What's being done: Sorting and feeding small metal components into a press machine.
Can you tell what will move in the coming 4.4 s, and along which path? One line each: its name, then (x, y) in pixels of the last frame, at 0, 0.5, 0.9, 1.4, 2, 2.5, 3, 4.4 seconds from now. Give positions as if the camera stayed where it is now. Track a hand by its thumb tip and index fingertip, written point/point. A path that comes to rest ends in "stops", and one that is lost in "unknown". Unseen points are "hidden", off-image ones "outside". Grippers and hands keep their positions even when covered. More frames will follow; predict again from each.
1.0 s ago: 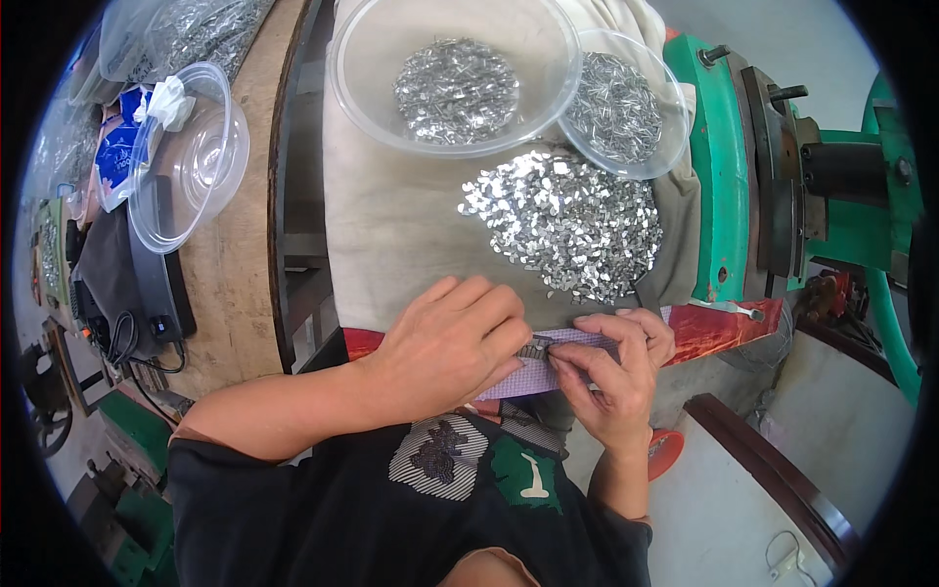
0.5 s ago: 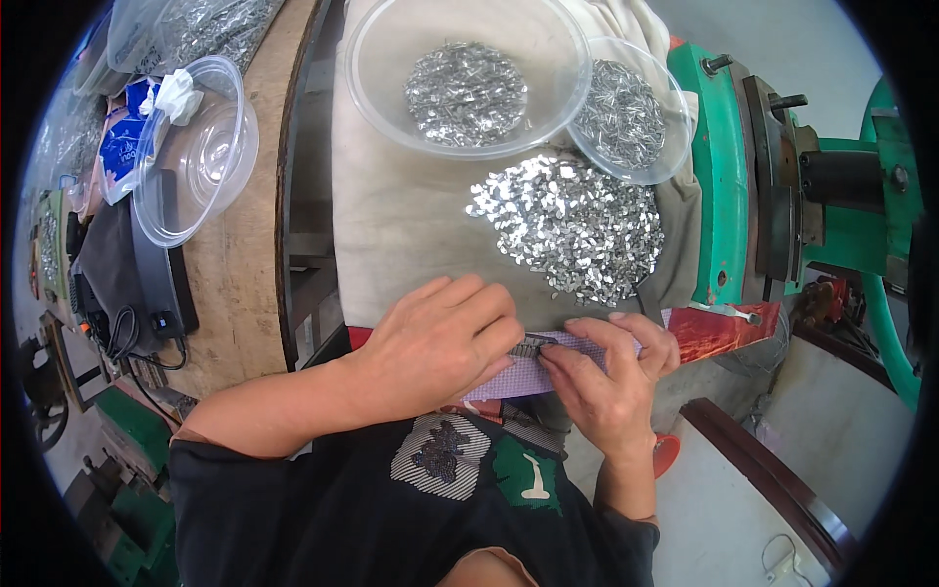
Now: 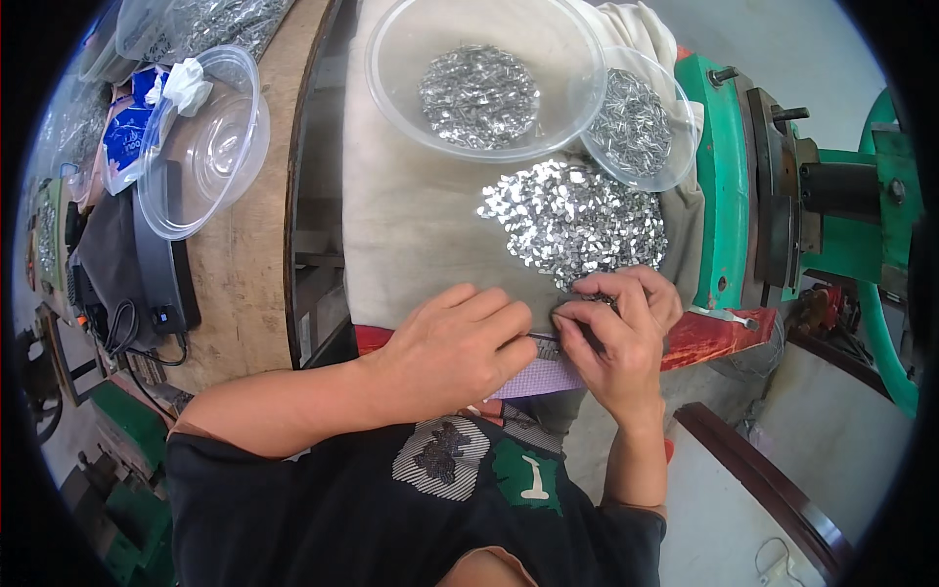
dark slotted metal strip: (543, 348) (543, 348) (539, 348) (531, 347) (509, 341) (514, 352) (515, 323) (503, 320)
left hand: (507, 364)/(512, 351) (507, 363)/(506, 348) (502, 361)/(502, 344) (492, 360)/(498, 338) (443, 346)/(448, 333) (452, 356)/(455, 338) (448, 335)/(455, 309) (457, 343)/(461, 302)
right hand: (564, 326)/(571, 318) (568, 324)/(569, 316) (560, 364)/(566, 357) (554, 362)/(559, 352) (549, 366)/(562, 344) (554, 376)/(564, 355) (559, 346)/(568, 323) (531, 344)/(539, 331)

